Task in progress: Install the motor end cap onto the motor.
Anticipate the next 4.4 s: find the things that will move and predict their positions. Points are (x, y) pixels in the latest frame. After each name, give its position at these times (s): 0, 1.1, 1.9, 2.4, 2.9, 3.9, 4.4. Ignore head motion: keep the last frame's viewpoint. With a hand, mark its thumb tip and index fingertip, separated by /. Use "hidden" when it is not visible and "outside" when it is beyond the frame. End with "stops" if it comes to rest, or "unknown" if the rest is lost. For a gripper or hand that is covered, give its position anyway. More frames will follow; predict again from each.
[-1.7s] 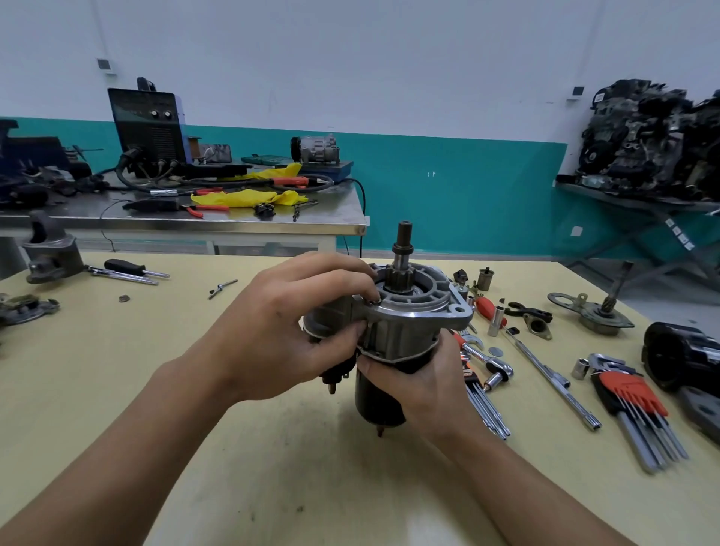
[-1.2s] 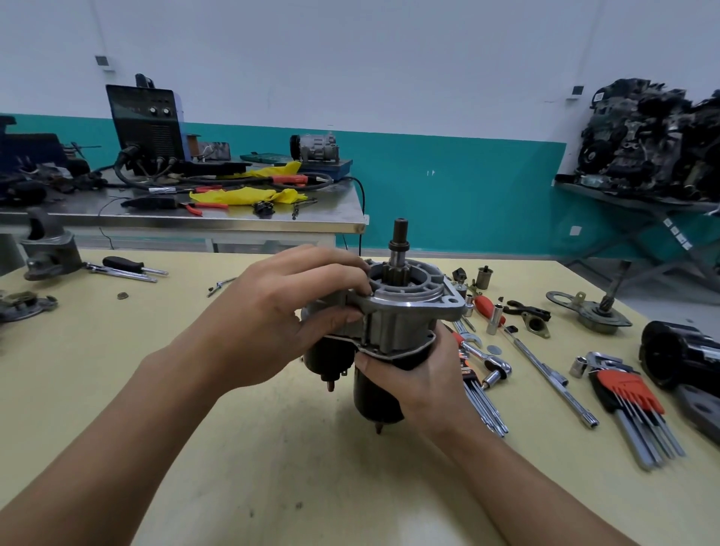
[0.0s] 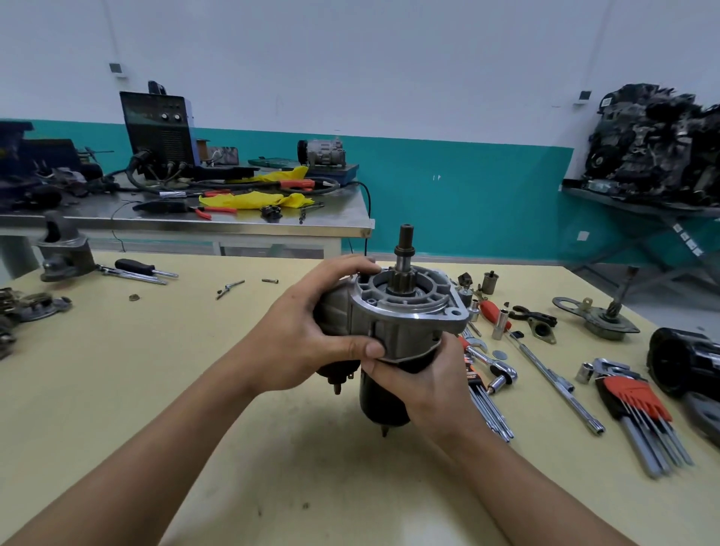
black starter motor body: (384, 391) (385, 392) (385, 392) (390, 389) (399, 392) (393, 400) (398, 382)
silver motor end cap: (399, 308) (400, 311) (400, 311) (413, 314) (426, 315) (405, 310) (419, 320)
socket-head screw: hidden hidden hidden (305, 352) (307, 360) (414, 201) (438, 255)
socket-head screw: hidden hidden hidden (313, 358) (318, 360) (409, 193) hidden
left hand: (381, 350)/(380, 269) (369, 347)/(368, 267) (384, 351)/(365, 257) (284, 337)/(304, 322) (300, 356)/(320, 349) (407, 225)/(451, 153) (458, 267)/(464, 248)
right hand: (365, 359)/(386, 312) (368, 354)/(386, 308) (369, 360)/(387, 310) (377, 364)/(398, 310) (388, 365)/(402, 314) (362, 357)/(406, 307) (359, 357)/(403, 314)

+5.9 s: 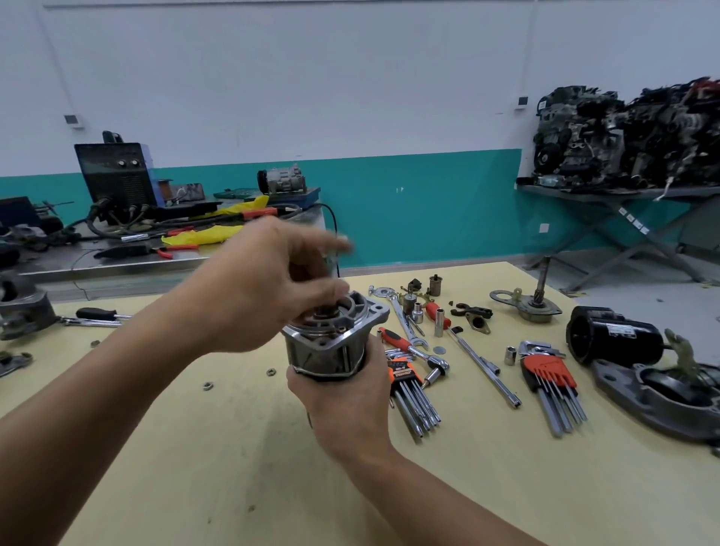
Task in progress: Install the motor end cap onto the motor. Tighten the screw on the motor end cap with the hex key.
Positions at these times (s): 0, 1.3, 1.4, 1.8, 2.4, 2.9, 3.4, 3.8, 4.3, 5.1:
black starter motor body: (321, 388) (317, 403) (317, 402) (317, 406) (317, 408) (317, 408) (317, 412) (310, 410) (240, 394) (245, 409)
silver motor end cap: (332, 335) (330, 339) (330, 338) (327, 335) (329, 338) (323, 334) (323, 335) (324, 334) (239, 342) (234, 334)
socket-head screw: hidden (364, 336) (364, 336) (360, 334) (362, 336) (358, 331) (359, 330) (358, 331) (239, 356) (225, 340)
left hand: (349, 288)/(366, 252) (356, 269)/(372, 266) (360, 273)/(375, 270) (356, 276)/(372, 274) (352, 285)/(370, 290) (336, 287)/(355, 299) (335, 275)/(354, 256) (253, 342)/(253, 331) (296, 400)/(238, 320) (262, 374)/(250, 335)
right hand: (283, 376)/(325, 336) (292, 387)/(326, 319) (293, 387)/(324, 320) (290, 384)/(322, 322) (290, 383)/(324, 320) (290, 383)/(316, 324) (294, 384)/(321, 327) (287, 383)/(319, 328) (221, 372)/(250, 336) (348, 341)/(345, 350)

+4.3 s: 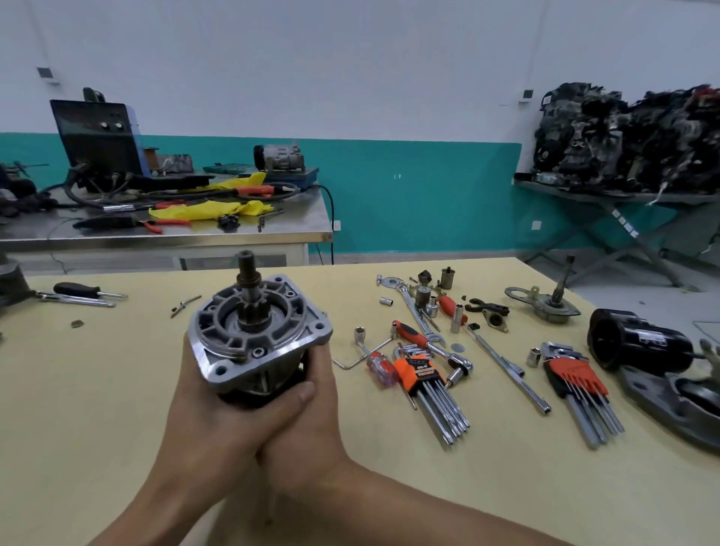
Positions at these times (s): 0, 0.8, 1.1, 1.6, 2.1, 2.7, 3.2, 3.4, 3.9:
black starter motor body: (259, 396) (261, 411) (259, 413) (252, 413) (256, 412) stops
silver motor end cap: (258, 335) (249, 325) (247, 329) (240, 326) (247, 327) stops
silver hex key: (363, 357) (363, 357) (339, 362) (324, 212) (287, 226) (294, 230) (292, 236) (296, 237) (285, 235)
socket-head screw: (258, 352) (238, 332) (236, 336) (221, 337) (208, 329) stops
socket-head screw: hidden hidden hidden (283, 295) (291, 301) (297, 302) (295, 303) stops
left hand: (325, 406)/(257, 311) (282, 372)/(266, 327) (282, 377)/(269, 326) (276, 380)/(279, 327) (267, 393)/(287, 326) (269, 389)/(287, 322) stops
right hand: (239, 371)/(266, 328) (364, 335)/(363, 345) (348, 363)/(346, 356) (323, 202)/(311, 201) (286, 217)/(272, 213) (295, 223)/(279, 219) (289, 231)/(280, 227) (289, 233)/(285, 231) (282, 227)/(273, 222)

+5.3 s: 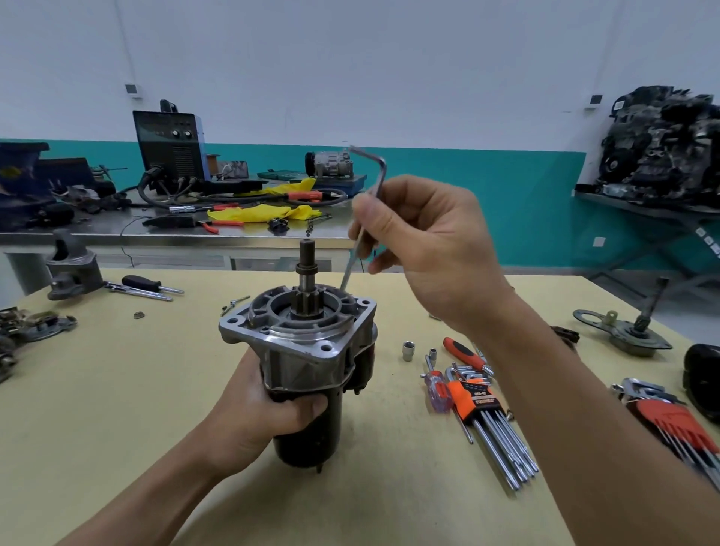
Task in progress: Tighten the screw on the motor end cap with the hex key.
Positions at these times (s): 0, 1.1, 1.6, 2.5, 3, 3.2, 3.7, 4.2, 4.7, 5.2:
black starter motor body: (309, 433) (318, 442) (337, 439) (336, 432) (335, 435) (333, 434) (333, 434) (333, 435) (312, 443) (269, 447)
silver motor end cap: (304, 331) (359, 347) (358, 344) (369, 350) (367, 350) (368, 350) (368, 350) (368, 351) (344, 345) (242, 344)
silver hex key: (363, 225) (397, 247) (392, 248) (451, 302) (446, 306) (444, 304) (448, 308) (450, 309) (398, 279) (263, 255)
left hand: (323, 397)/(342, 332) (348, 402)/(346, 336) (388, 413)/(350, 351) (379, 405)/(360, 346) (372, 400)/(360, 347) (372, 399)/(360, 346) (371, 399)/(361, 348) (368, 400)/(360, 353) (347, 400)/(340, 343) (297, 418)/(283, 345)
right hand: (359, 205)/(353, 216) (395, 237)/(373, 270) (390, 245)/(370, 270) (470, 271)/(444, 285) (464, 275)/(438, 290) (452, 284)/(428, 293) (447, 282)/(449, 306) (455, 285)/(446, 306) (395, 255)/(384, 286) (254, 240)/(242, 266)

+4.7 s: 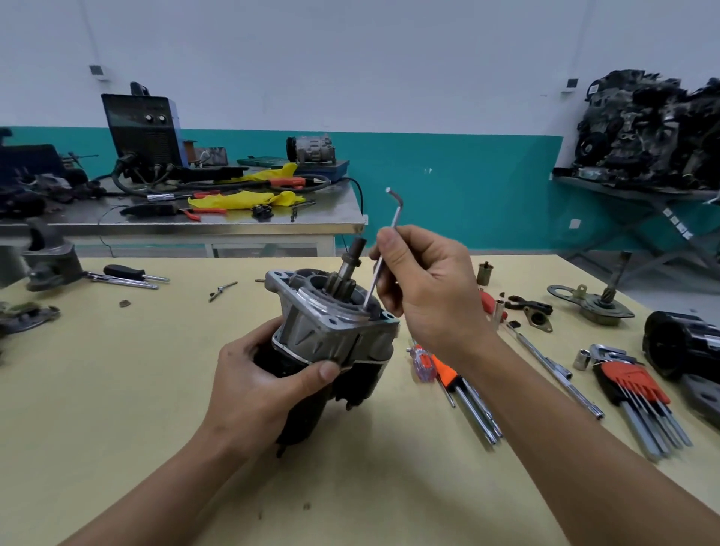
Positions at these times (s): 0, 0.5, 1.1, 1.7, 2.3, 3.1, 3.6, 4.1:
black starter motor body: (306, 405) (266, 414) (259, 418) (263, 418) stops
silver motor end cap: (333, 316) (235, 320) (242, 320) (243, 319) (261, 316) stops
silver hex key: (382, 253) (253, 231) (270, 234) (262, 230) (284, 233) stops
socket-head screw: hidden hidden (276, 306) (277, 305) (290, 309) stops
left hand: (337, 364)/(329, 316) (291, 386)/(274, 321) (287, 389)/(297, 329) (291, 376)/(268, 316) (293, 375)/(279, 318) stops
right hand: (379, 231)/(369, 259) (244, 217)/(234, 241) (262, 218)/(253, 243) (249, 225)/(236, 244) (276, 243)/(266, 267) (278, 240)/(284, 264) (273, 245)/(288, 275) (252, 259)/(282, 271)

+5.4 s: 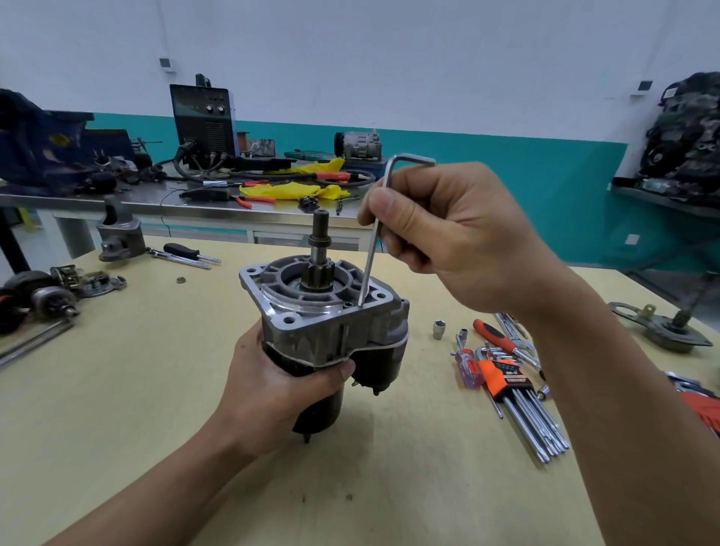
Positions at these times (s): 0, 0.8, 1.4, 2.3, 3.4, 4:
silver hex key: (375, 227) (367, 229) (359, 230) (367, 227) (384, 212) (366, 230)
right hand: (373, 198)/(364, 230) (368, 203)/(348, 232) (336, 211)/(357, 236) (361, 198)/(352, 227) (366, 183)/(389, 211) (362, 204)/(346, 233)

